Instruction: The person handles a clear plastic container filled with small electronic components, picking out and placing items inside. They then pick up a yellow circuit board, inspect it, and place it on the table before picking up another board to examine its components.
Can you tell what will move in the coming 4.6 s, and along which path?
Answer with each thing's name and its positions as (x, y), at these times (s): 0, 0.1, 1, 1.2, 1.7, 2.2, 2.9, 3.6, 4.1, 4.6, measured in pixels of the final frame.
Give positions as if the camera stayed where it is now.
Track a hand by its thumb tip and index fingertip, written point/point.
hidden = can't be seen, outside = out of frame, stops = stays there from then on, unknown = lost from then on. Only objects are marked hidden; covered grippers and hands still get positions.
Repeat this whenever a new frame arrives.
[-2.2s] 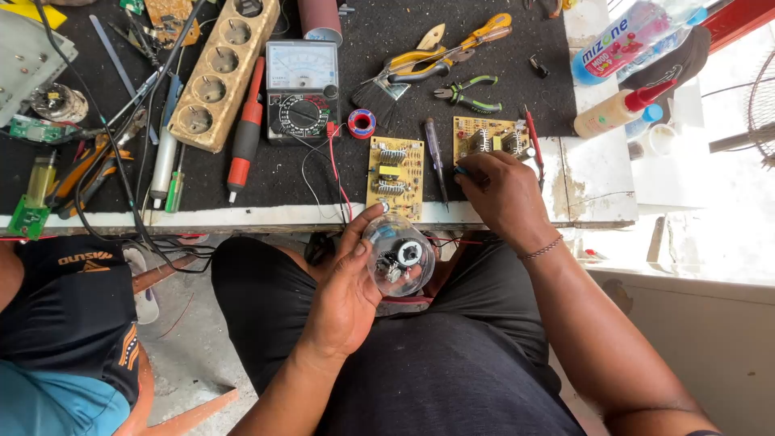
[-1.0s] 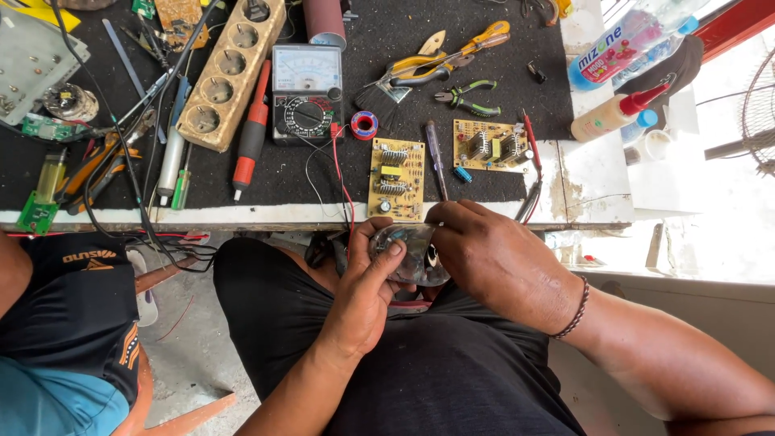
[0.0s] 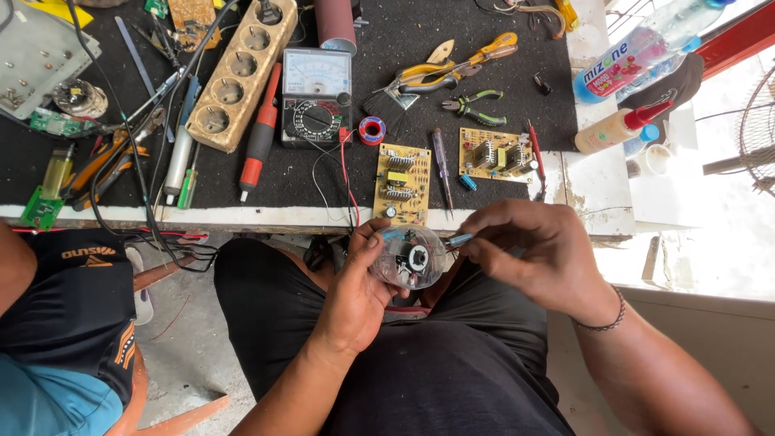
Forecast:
light blue-grey capacitor: (460, 240) (470, 232) (458, 233) (459, 229) (461, 229) (460, 231) (461, 236) (462, 241) (462, 242) (484, 244)
right hand: (468, 247)/(468, 237) (479, 248)/(476, 230) (467, 250)/(466, 229) (468, 244)/(464, 224) (470, 244)/(466, 223) (469, 247)/(465, 225) (472, 249)/(467, 228) (473, 251)/(467, 228) (474, 251)/(468, 228) (500, 232)/(473, 225)

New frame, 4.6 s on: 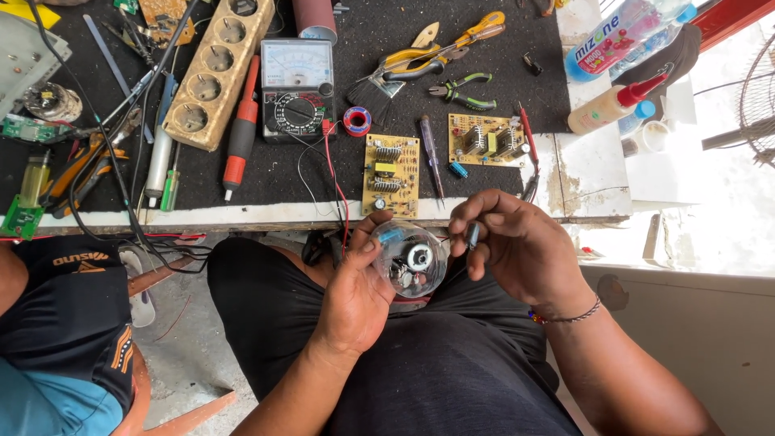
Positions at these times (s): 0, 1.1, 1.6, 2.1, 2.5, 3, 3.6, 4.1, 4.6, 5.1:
left hand: (372, 241)/(384, 215) (378, 251)/(389, 216) (378, 252)/(391, 218) (381, 254)/(394, 221) (375, 249)/(385, 215) (376, 250)/(387, 216) (373, 250)/(385, 215) (373, 252)/(388, 218) (360, 252)/(387, 214) (374, 252)/(400, 206)
right hand: (488, 221)/(460, 214) (429, 292)/(417, 263) (431, 302)/(411, 241) (432, 308)/(410, 269) (431, 315)/(415, 243) (421, 320)/(406, 238) (416, 339)/(404, 245) (410, 360)/(383, 278) (420, 338)/(429, 229) (431, 284)/(428, 218)

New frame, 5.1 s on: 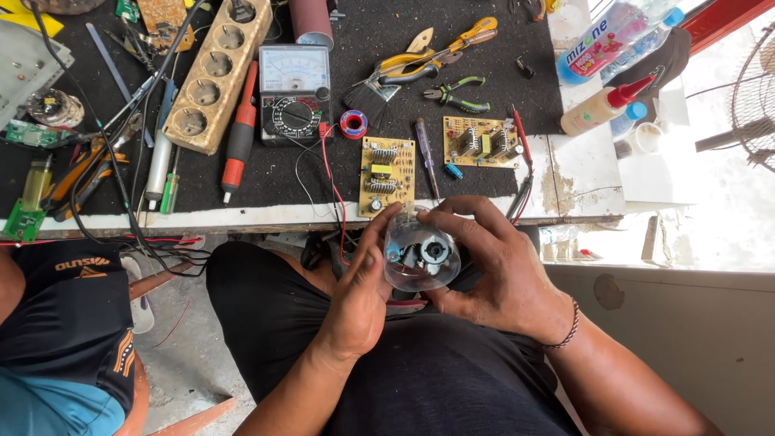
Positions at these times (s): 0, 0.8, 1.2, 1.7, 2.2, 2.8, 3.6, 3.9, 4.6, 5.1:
clear plastic container of electronic components: (419, 251) (393, 234) (372, 212) (383, 214) (385, 215) (378, 210) (374, 206) (374, 205) (379, 210) (378, 212)
left hand: (372, 250)/(398, 206) (352, 216)/(380, 199) (343, 198)/(377, 185) (360, 209)/(399, 194) (373, 206)/(373, 191) (371, 208)/(373, 193) (370, 209)/(342, 186) (365, 207)/(345, 187) (360, 212)/(360, 216) (358, 204)/(360, 200)
right hand: (428, 282)/(425, 216) (417, 281)/(421, 199) (422, 297)/(408, 234) (401, 312)/(389, 243) (413, 236)/(404, 194) (390, 230)/(396, 203) (392, 217)/(407, 216) (383, 221)/(398, 212) (392, 243)/(384, 235) (386, 243)/(384, 232)

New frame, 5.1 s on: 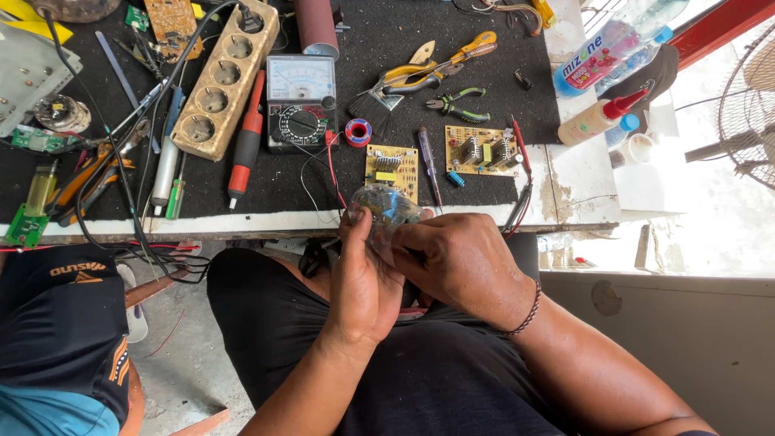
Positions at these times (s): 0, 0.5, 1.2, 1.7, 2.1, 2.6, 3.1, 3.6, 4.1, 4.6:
clear plastic container of electronic components: (384, 218) (382, 220) (359, 252) (359, 290) stops
small dark capacitor: hidden (389, 235) (524, 156) (480, 126) hidden hidden hidden hidden hidden hidden
left hand: (364, 211)/(366, 206) (363, 211)/(365, 196) (328, 241)/(358, 226) (326, 276)/(358, 262) (330, 275)/(352, 261) (325, 277)/(341, 264) stops
right hand: (392, 249)/(390, 238) (398, 250)/(401, 230) (538, 159)/(538, 148) (488, 129)/(480, 123) (465, 135)/(455, 140) (466, 145)/(456, 150) (460, 144)/(458, 146) (460, 145)/(456, 146) (460, 144)/(461, 152) (474, 123)/(469, 126)

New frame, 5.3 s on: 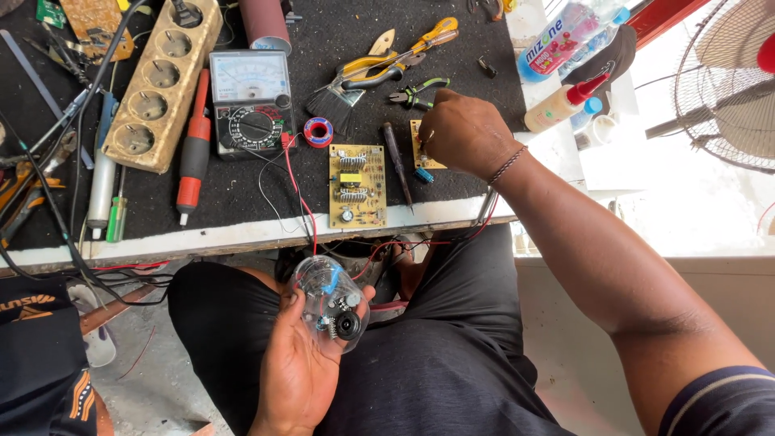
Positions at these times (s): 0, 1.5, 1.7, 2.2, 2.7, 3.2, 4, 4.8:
clear plastic container of electronic components: (329, 303) (329, 306) (331, 304) (357, 295) (366, 316) (394, 318) (405, 335) (410, 335)
small dark capacitor: hidden (420, 139) (438, 159) (449, 197) (450, 210) (411, 256) (399, 287) (398, 278)
left hand: (296, 293)/(311, 279) (295, 298)/(315, 280) (297, 295)/(321, 274) (323, 279)/(355, 266) (332, 272)/(376, 270) (366, 280)/(380, 247) (389, 292)/(399, 284) (392, 289)/(402, 271)
right hand: (435, 140)/(418, 143) (427, 144)/(423, 135) (447, 164)/(440, 152) (460, 202)/(448, 188) (462, 212)/(445, 206) (421, 243)/(424, 262) (404, 269)/(411, 279) (410, 274)/(393, 268)

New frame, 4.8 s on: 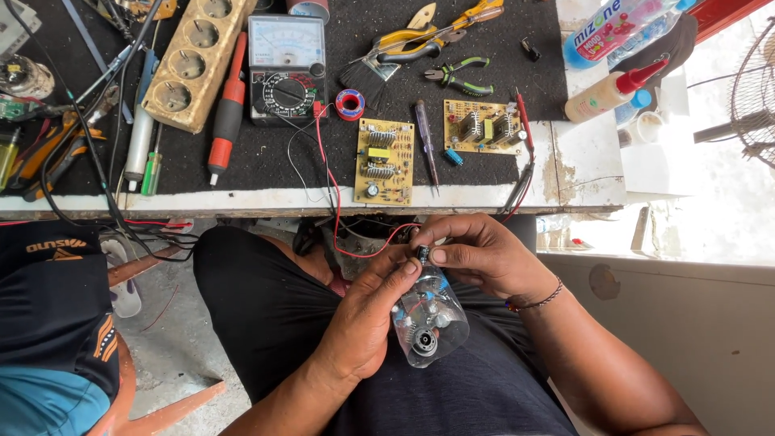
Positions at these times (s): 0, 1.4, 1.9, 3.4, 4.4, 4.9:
clear plastic container of electronic components: (427, 314) (417, 301) (392, 283) (388, 248) (377, 233) (379, 238)
small dark capacitor: (423, 253) (462, 199) hidden (397, 85) stops
left hand: (413, 266)/(425, 249) (390, 258)/(412, 248) (354, 257)/(377, 238) (332, 232)/(354, 202) (360, 266)/(344, 202) (373, 277)/(341, 207)
right hand: (433, 253)/(415, 246) (477, 207)/(463, 198) (422, 86)/(411, 87) (398, 290)/(402, 212) (430, 297)/(416, 244) (394, 334)/(382, 226)

